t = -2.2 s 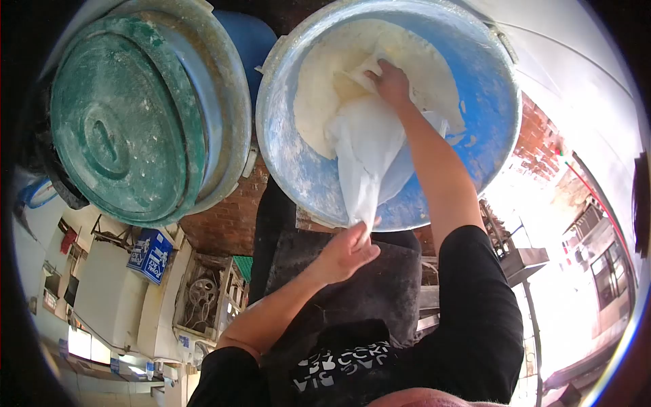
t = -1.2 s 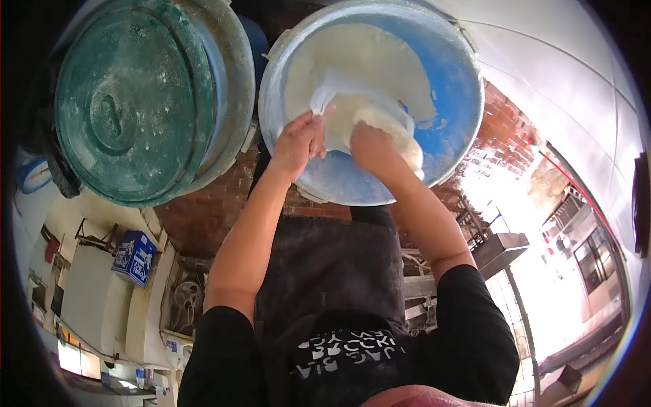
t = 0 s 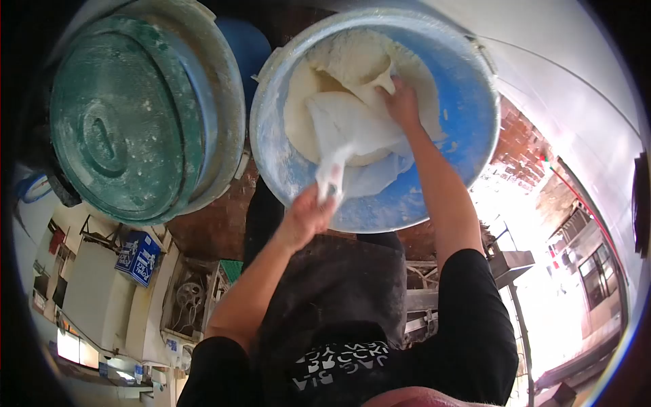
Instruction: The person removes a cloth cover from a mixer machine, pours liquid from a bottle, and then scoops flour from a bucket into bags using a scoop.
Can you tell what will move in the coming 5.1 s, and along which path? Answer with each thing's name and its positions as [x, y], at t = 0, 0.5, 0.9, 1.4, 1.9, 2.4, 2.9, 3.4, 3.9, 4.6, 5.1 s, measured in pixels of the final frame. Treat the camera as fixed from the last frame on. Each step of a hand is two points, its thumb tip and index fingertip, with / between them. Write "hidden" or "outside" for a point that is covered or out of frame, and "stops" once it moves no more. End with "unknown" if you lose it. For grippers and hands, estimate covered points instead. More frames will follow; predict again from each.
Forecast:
cream plastic flour scoop: [364, 69] [378, 131] [401, 131] [381, 80] [359, 66] [390, 123] [376, 143] [404, 81] [388, 76] stops
white plastic bag: [354, 132] [366, 99] [341, 116] [347, 151] [346, 142] [334, 103] [358, 94] [351, 121] [352, 118] [386, 158] [408, 229]
left hand: [335, 201]/[338, 179] [319, 117]/[317, 133] [344, 180]/[347, 160] [362, 259]/[364, 227] [356, 229]/[357, 202] [310, 122]/[331, 114] [314, 128]/[328, 131] [340, 185]/[349, 176] [335, 180]/[346, 183] [311, 275]/[311, 285] outside
right hand: [378, 89]/[385, 80] [380, 161]/[388, 149] [406, 138]/[417, 130] [371, 78]/[375, 74] [364, 79]/[374, 70] [414, 158]/[425, 144] [372, 172]/[377, 157] [427, 89]/[429, 67] [412, 112]/[409, 116] [507, 255]/[484, 262] [528, 402]/[512, 378]

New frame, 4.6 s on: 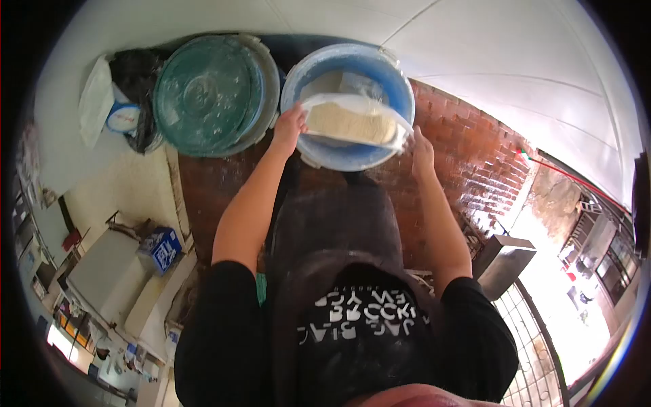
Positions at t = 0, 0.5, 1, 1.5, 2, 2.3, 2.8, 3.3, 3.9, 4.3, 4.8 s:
white plastic bag: [352, 122] [344, 122] [82, 138] [57, 126] [69, 118] [73, 112] [69, 119] [73, 119] [74, 111] stops
left hand: [300, 103]/[301, 117] [252, 115]/[264, 129] unknown

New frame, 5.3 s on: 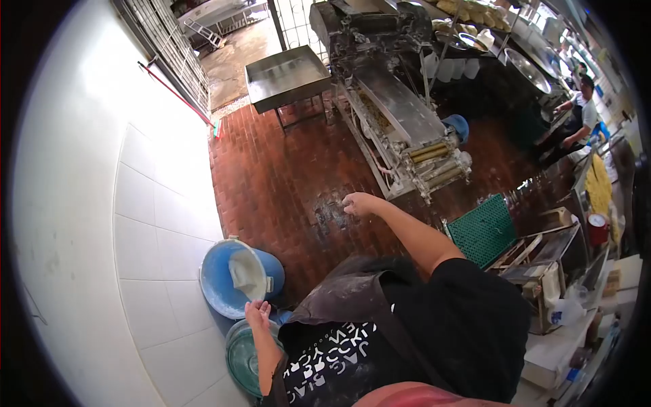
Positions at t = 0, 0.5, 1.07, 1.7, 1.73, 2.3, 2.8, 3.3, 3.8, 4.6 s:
cream plastic flour scoop: [238, 273] [238, 273] [238, 273] [238, 273] [238, 273] [238, 273] [238, 276] [255, 273] [243, 289] [210, 275]
left hand: [253, 301]/[248, 300] [263, 296]/[256, 296] [267, 289]/[264, 289] [258, 319]/[258, 324] [255, 318]/[256, 323] [242, 297]/[239, 299] [244, 296]/[243, 297] [245, 297]/[244, 297] [246, 298]/[243, 297] [242, 296]/[235, 297]
right hand: [346, 213]/[344, 204] [346, 209]/[345, 201] [338, 203]/[336, 200] [245, 255]/[243, 254] [241, 258]/[240, 257] [234, 277]/[231, 277] [241, 277]/[240, 276] [258, 277]/[255, 277] [245, 285]/[244, 281] [221, 270]/[220, 268]

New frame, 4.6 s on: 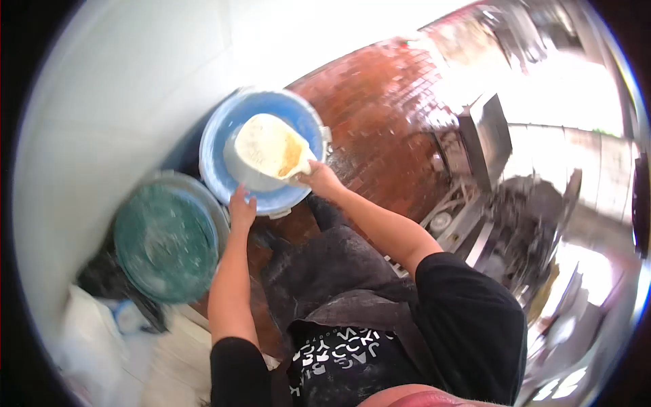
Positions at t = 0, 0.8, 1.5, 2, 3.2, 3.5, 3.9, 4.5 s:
cream plastic flour scoop: [273, 148] [411, 258] [454, 286] [456, 287] [464, 283] [466, 285] [467, 289] [370, 284]
left hand: [254, 198]/[243, 184] [338, 263]/[328, 243] [402, 292]/[395, 272] [413, 294]/[407, 276] [420, 298]/[417, 281] [418, 299]/[414, 283] [417, 300]/[413, 283] [282, 323]/[279, 307]
right hand: [297, 177]/[295, 168] [414, 296]/[418, 282] [448, 318]/[452, 307] [449, 319]/[453, 308] [453, 316]/[457, 307] [454, 317]/[458, 309] [455, 322]/[460, 313] [388, 321]/[389, 308]

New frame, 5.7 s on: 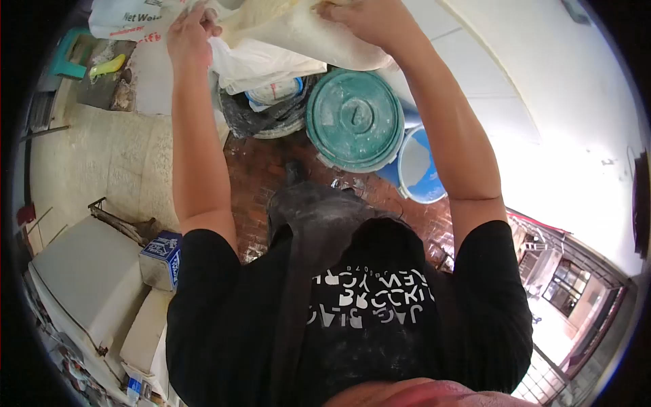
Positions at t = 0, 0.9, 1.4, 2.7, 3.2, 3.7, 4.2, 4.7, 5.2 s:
cream plastic flour scoop: [300, 25] outside outside [458, 171] [426, 172] [397, 151] [433, 166] [478, 167] [311, 25]
white plastic bag: [259, 53] [269, 33] [266, 28] [250, 31] [250, 31] [250, 31] [250, 31] [250, 31] [256, 29]
left hand: [203, 4]/[205, 8] [208, 12]/[212, 2] [206, 18]/[195, 10] [443, 125]/[437, 108] [414, 158]/[415, 153] [413, 160]/[415, 156] [429, 174]/[428, 168] [350, 121]/[336, 115] [211, 13]/[211, 20]
right hand: [322, 17]/[326, 2] outside outside [460, 179]/[461, 176] [417, 175]/[416, 175] [399, 166]/[402, 163] [432, 182]/[433, 180] [485, 194]/[487, 184] [352, 38]/[357, 28]

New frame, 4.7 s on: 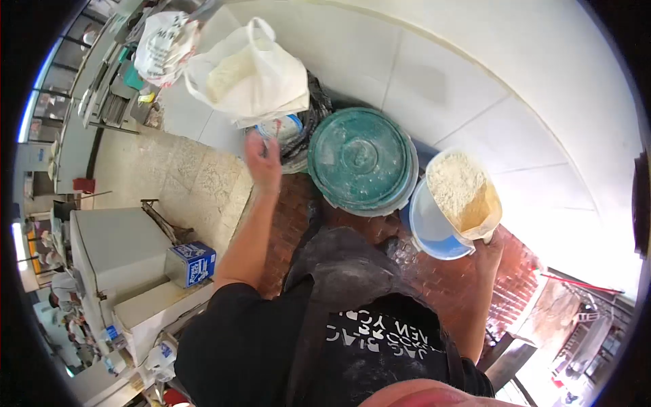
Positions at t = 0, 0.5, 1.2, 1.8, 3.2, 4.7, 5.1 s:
cream plastic flour scoop: [463, 195] [207, 73] [220, 64] [191, 55] [462, 216] [458, 214] [402, 136]
left hand: [277, 142]/[266, 138] [188, 71]/[191, 75] [164, 74]/[175, 72] [166, 73]/[175, 79] [264, 40]/[264, 46] [253, 143]/[250, 140] [192, 99]/[183, 103]
right hand: [474, 233]/[479, 219] [218, 74]/[228, 65] [224, 58]/[225, 59] [191, 62]/[192, 64] [461, 227]/[466, 228] [456, 233]/[461, 230] [428, 179]/[433, 159]

